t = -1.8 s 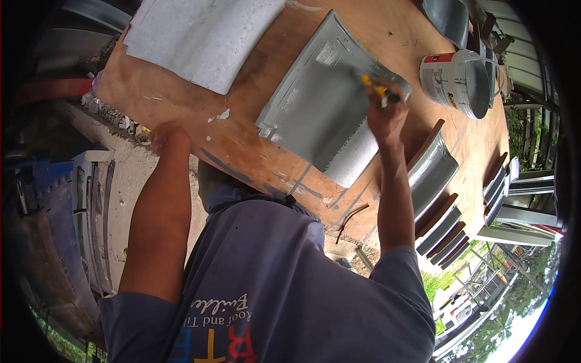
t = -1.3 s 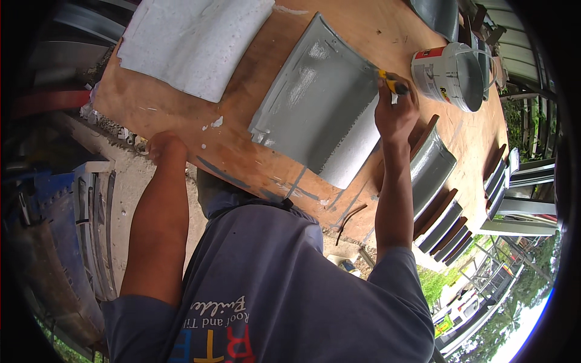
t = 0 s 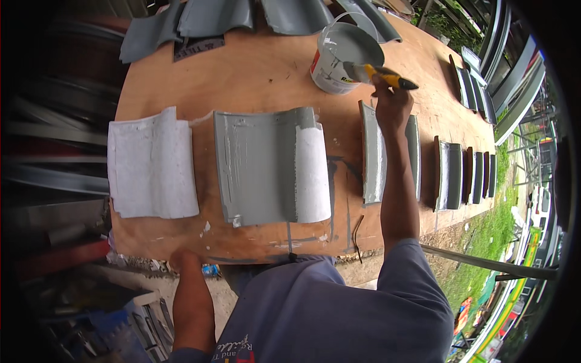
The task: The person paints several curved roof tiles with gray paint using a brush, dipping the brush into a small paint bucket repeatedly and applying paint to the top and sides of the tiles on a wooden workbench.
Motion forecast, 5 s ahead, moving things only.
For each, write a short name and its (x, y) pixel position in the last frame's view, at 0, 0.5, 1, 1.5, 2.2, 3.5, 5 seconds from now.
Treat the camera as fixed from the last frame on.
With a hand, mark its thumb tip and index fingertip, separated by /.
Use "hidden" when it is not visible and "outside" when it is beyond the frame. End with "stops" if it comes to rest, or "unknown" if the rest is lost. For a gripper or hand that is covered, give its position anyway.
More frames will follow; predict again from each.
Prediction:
paintbrush with yellow and black handle: (377, 74) (364, 44) (367, 112) (344, 159) (338, 130) (343, 147) (346, 137)
left hand: (195, 263)/(189, 259) (192, 262)/(186, 258) (192, 263)/(187, 260) (186, 254)/(182, 246) (177, 264)/(174, 257) (179, 261)/(176, 254) (181, 266)/(179, 257)
right hand: (374, 76)/(377, 71) (363, 40)/(366, 46) (378, 109)/(372, 108) (348, 156)/(343, 155) (344, 129)/(340, 130) (342, 149)/(343, 149) (355, 134)/(350, 143)

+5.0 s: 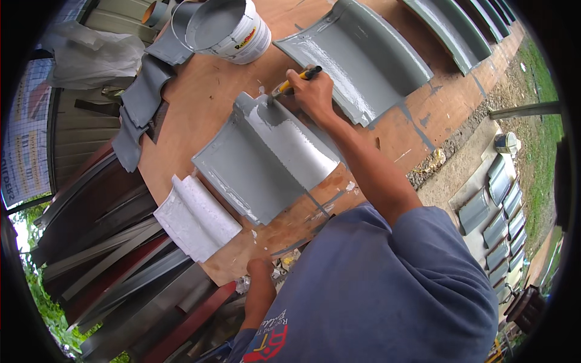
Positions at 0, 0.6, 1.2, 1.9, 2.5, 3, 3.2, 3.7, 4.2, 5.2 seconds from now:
paintbrush with yellow and black handle: (289, 84) (361, 157) (329, 178) (336, 170) (347, 159) (267, 127) (259, 91) (343, 174) (256, 90) (274, 134)
left hand: (268, 269)/(266, 262) (267, 266)/(264, 258) (272, 255)/(266, 254) (275, 260)/(273, 260) (275, 264)/(272, 262) (277, 265)/(274, 263) (277, 264)/(275, 262) (277, 262)/(274, 261) (276, 262)/(275, 263) (273, 255)/(271, 259)
right hand: (291, 76)/(300, 85) (356, 155)/(363, 159) (330, 184)/(334, 182) (340, 173)/(343, 173) (344, 165)/(347, 165) (278, 132)/(268, 124) (265, 93)/(261, 85) (350, 174)/(341, 167) (265, 93)/(256, 86) (277, 140)/(275, 134)

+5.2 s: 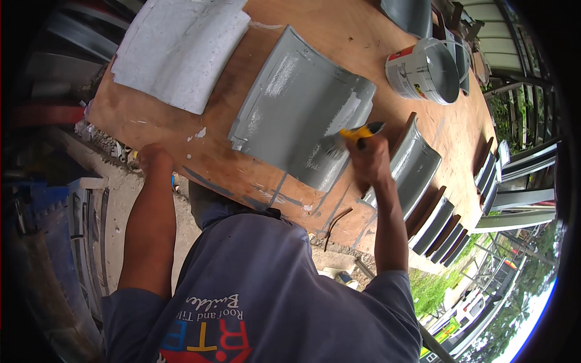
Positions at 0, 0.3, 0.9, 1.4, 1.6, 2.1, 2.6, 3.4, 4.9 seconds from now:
paintbrush with yellow and black handle: (352, 135) (381, 86) (351, 114) (320, 151) (318, 164) (370, 100) (348, 152) (421, 141) (462, 92)
left hand: (163, 157)/(155, 157) (158, 153)/(146, 160) (158, 151)/(147, 160) (154, 157)/(143, 165) (160, 149)/(149, 157) (158, 146)/(147, 158) (164, 148)/(157, 152) (157, 159)/(155, 155) (133, 158)/(132, 159)
right hand: (348, 139)/(351, 135) (376, 91)/(379, 85) (346, 121)/(349, 114) (324, 153)/(322, 145) (320, 169)/(318, 160) (367, 106)/(370, 99) (344, 156)/(343, 148) (412, 140)/(415, 133) (459, 87)/(456, 84)

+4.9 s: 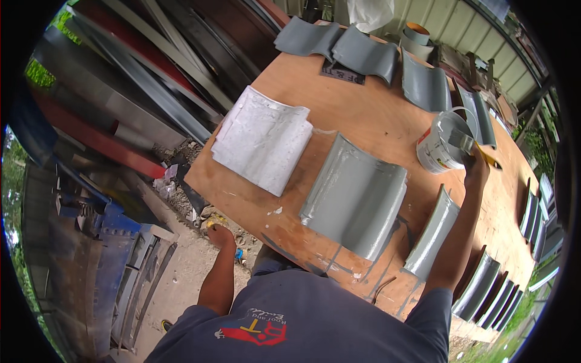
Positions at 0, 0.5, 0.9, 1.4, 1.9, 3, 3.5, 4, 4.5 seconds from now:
paintbrush with yellow and black handle: (478, 152) (432, 195) (389, 217) (345, 169) (335, 182) (331, 171) (325, 151) (314, 106) (279, 94)
left hand: (218, 221)/(216, 221) (298, 161)/(287, 136) (301, 148)/(293, 126) (287, 146)/(286, 129) (283, 137)/(285, 133) (218, 141)/(217, 138) (283, 129)/(279, 112) (219, 128)/(220, 123) (233, 130)/(227, 126)
right hand: (475, 149)/(473, 147) (442, 203)/(435, 195) (402, 229)/(390, 215) (358, 175)/(354, 167) (348, 185)/(345, 178) (341, 173)/(338, 167) (335, 151)/(331, 146) (308, 102)/(314, 101) (274, 94)/(277, 92)

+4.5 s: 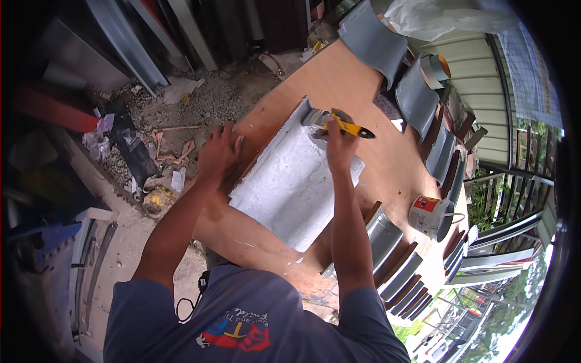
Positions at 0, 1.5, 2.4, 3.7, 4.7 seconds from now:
paintbrush with yellow and black handle: (336, 123) (316, 134) (335, 119) (349, 146) (347, 139)
right hand: (331, 121)/(331, 115) (317, 130)/(314, 116) (332, 115)/(332, 108) (351, 148)/(349, 143) (349, 142)/(353, 139)

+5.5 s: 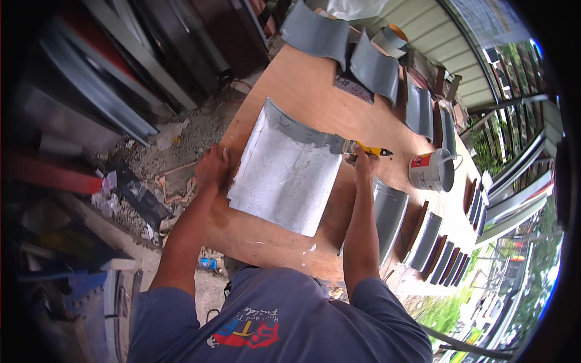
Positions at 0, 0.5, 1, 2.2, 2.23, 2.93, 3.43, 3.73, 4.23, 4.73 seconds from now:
paintbrush with yellow and black handle: (360, 148) (353, 142) (333, 192) (374, 264) (375, 265) (372, 273) (363, 274) (368, 278) (357, 274) (346, 272)
left hand: (228, 149)/(217, 150) (221, 151)/(211, 153) (222, 148)/(212, 150) (193, 161)/(183, 159) (190, 165)/(180, 164) (194, 184)/(180, 183) (194, 184)/(180, 182) (191, 186)/(176, 184) (188, 185)/(173, 182) (185, 183)/(169, 179)
right hand: (358, 144)/(359, 147) (353, 140)/(352, 147) (330, 193)/(331, 185) (377, 267)/(375, 267) (377, 267)/(376, 266) (373, 271)/(376, 271) (363, 271)/(370, 272) (366, 276)/(371, 277) (357, 272)/(359, 272) (348, 270)/(349, 271)

